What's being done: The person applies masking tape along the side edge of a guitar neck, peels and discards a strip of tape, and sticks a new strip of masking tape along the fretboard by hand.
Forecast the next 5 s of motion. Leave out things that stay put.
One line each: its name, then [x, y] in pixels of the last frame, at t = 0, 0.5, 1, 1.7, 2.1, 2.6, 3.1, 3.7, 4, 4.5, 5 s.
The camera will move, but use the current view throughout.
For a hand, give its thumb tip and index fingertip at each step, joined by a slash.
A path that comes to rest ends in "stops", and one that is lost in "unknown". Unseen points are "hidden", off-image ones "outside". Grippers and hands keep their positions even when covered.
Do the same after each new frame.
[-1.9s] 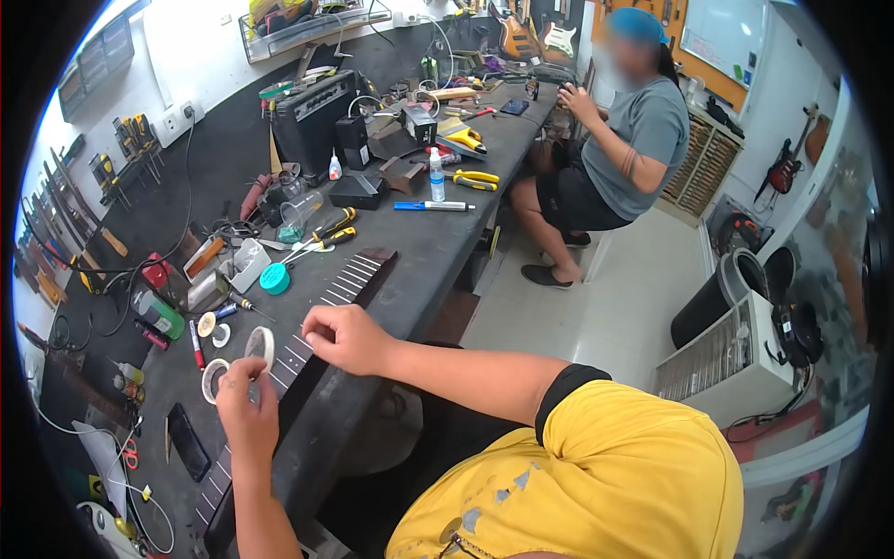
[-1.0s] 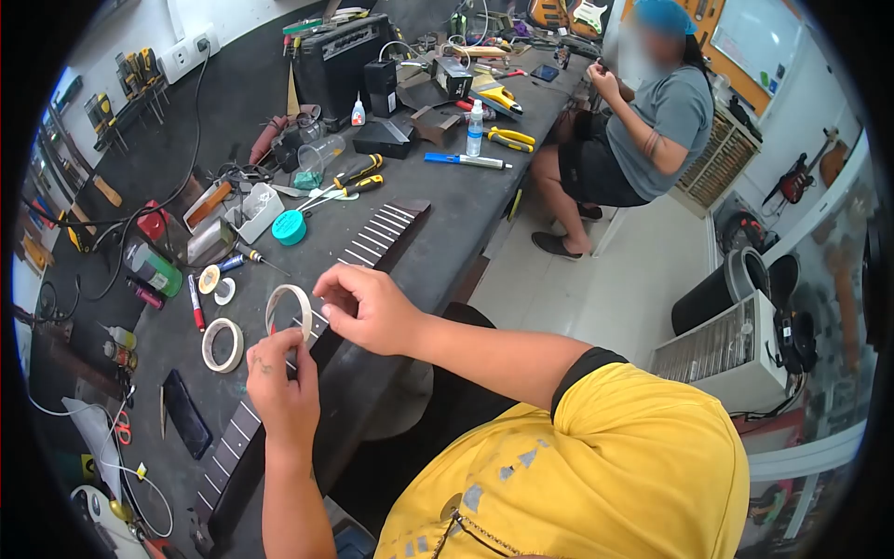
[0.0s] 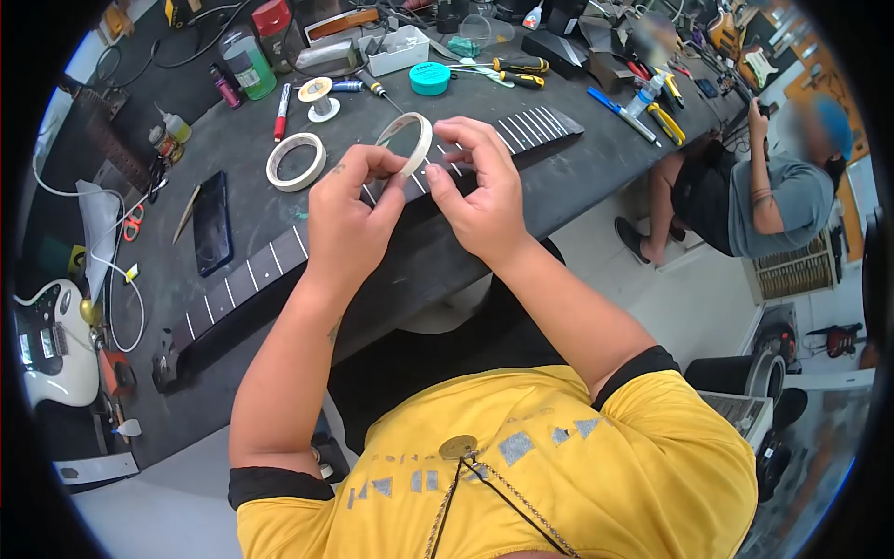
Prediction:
thin masking tape roll: [404, 145] [404, 155] [410, 156] [430, 157] [440, 162] [431, 164] [439, 165] [317, 219] [205, 300] [180, 339] [167, 355]
long strip of masking tape: hidden hidden hidden hidden hidden hidden hidden [458, 192] [418, 207] [386, 224] [355, 238]
left hand: [399, 175]/[393, 163] [416, 191]/[420, 179] [419, 192]/[418, 182] [426, 196]/[431, 184] [434, 204]/[435, 197] [431, 202]/[432, 194] [436, 208]/[436, 201] [327, 260]/[322, 251] [219, 327]/[213, 328] [198, 351]/[197, 359] [188, 359]/[185, 366]
right hand: [430, 170]/[441, 130] [440, 163]/[449, 158] [510, 148]/[509, 139] [460, 169]/[463, 157] [474, 180]/[482, 172] [463, 185]/[466, 163] [473, 183]/[476, 174] [561, 162]/[565, 159] [584, 148]/[586, 146] [585, 135]/[590, 136] [583, 132]/[588, 134]

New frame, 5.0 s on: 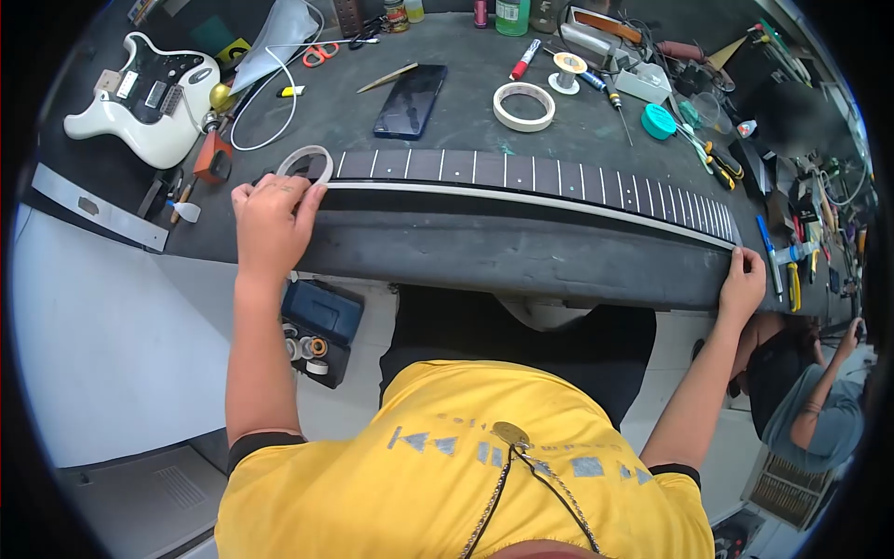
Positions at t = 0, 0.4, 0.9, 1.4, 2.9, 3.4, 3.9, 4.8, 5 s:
thin masking tape roll: [306, 169] [283, 173] [277, 174] [287, 148] hidden [523, 104] stops
long strip of masking tape: [548, 201] [533, 195] [533, 198] [615, 243] hidden [698, 399] [694, 352] [539, 197] [531, 196]
left hand: [319, 188]/[308, 192] [302, 184]/[286, 193] [298, 187]/[289, 197] [301, 177]/[301, 165] [653, 279]/[643, 282] [626, 166]/[649, 125] [609, 339]/[620, 321] [312, 191]/[306, 185] [309, 184]/[301, 181]
right hand: [739, 248]/[741, 253] [739, 246]/[740, 252] [739, 247]/[740, 252] [766, 309]/[762, 308] [663, 287]/[682, 286] [743, 302]/[763, 298] unknown

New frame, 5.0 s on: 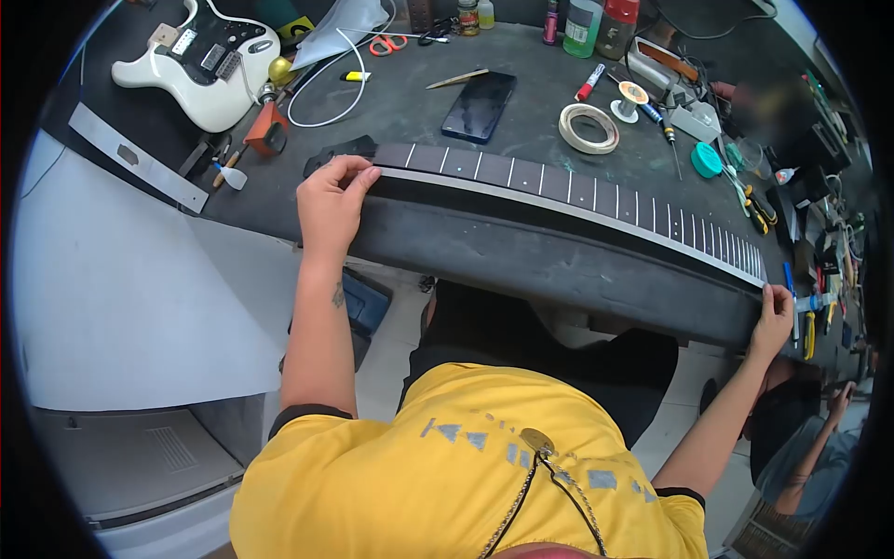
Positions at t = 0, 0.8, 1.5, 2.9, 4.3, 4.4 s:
left hand: [375, 170]/[366, 165] [375, 169]/[368, 161] [378, 167]/[370, 161] [378, 168]/[370, 161] [380, 162]/[380, 152] [379, 161]/[381, 151]

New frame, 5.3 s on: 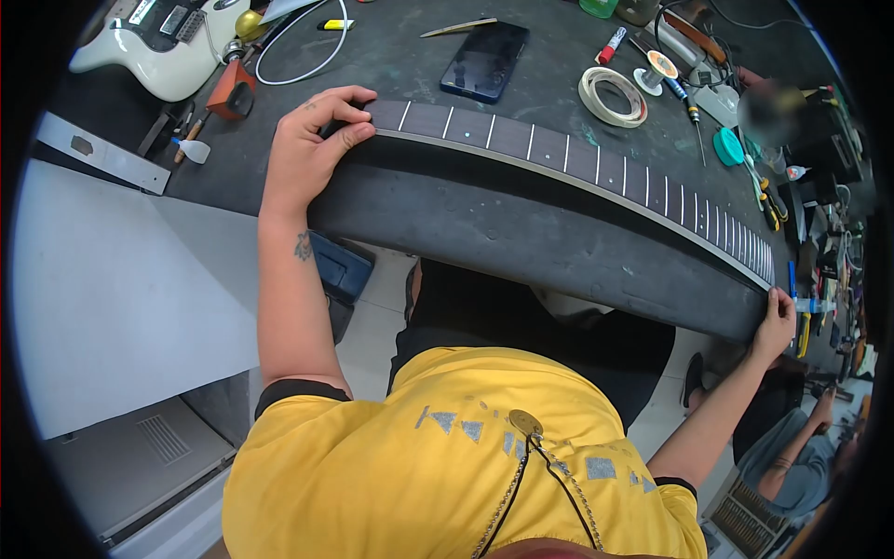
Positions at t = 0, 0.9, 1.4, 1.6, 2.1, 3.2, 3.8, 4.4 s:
left hand: [371, 129]/[364, 120] [377, 128]/[366, 122] [379, 127]/[366, 122] [384, 126]/[370, 119] [389, 128]/[366, 120] [360, 133]/[360, 117] [384, 132]/[357, 114] [391, 132]/[364, 113]

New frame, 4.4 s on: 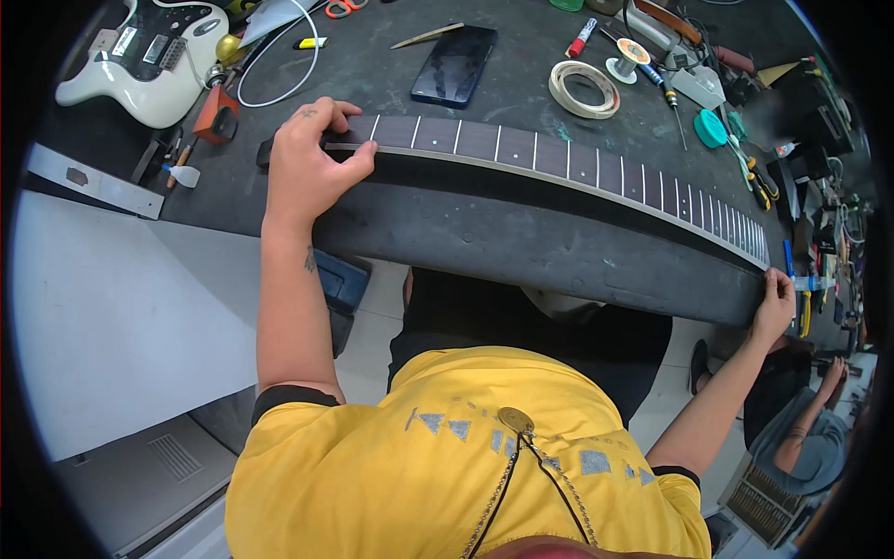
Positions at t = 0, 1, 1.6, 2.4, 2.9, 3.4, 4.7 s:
long strip of masking tape: [571, 183] [571, 185] [576, 186] [577, 188] [571, 192] [642, 209] [661, 215]
left hand: [362, 146]/[335, 130] [398, 146]/[383, 124] [397, 150]/[384, 131] [457, 160]/[460, 139] [333, 63]/[335, 70] [407, 154]/[422, 127] [410, 149]/[409, 130]

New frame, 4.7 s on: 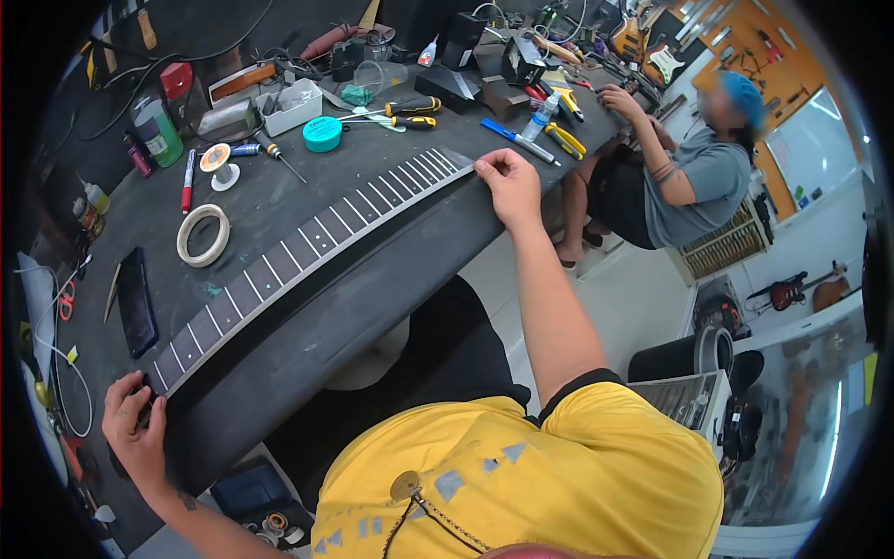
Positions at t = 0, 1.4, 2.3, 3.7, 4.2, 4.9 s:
long strip of masking tape: [307, 271] [256, 310] [291, 284] [291, 280] [267, 304] [268, 302]
left hand: [155, 404]/[142, 395] [169, 387]/[153, 375] [192, 365]/[178, 333] [202, 356]/[198, 339] [197, 363]/[191, 351] [218, 336]/[208, 326]

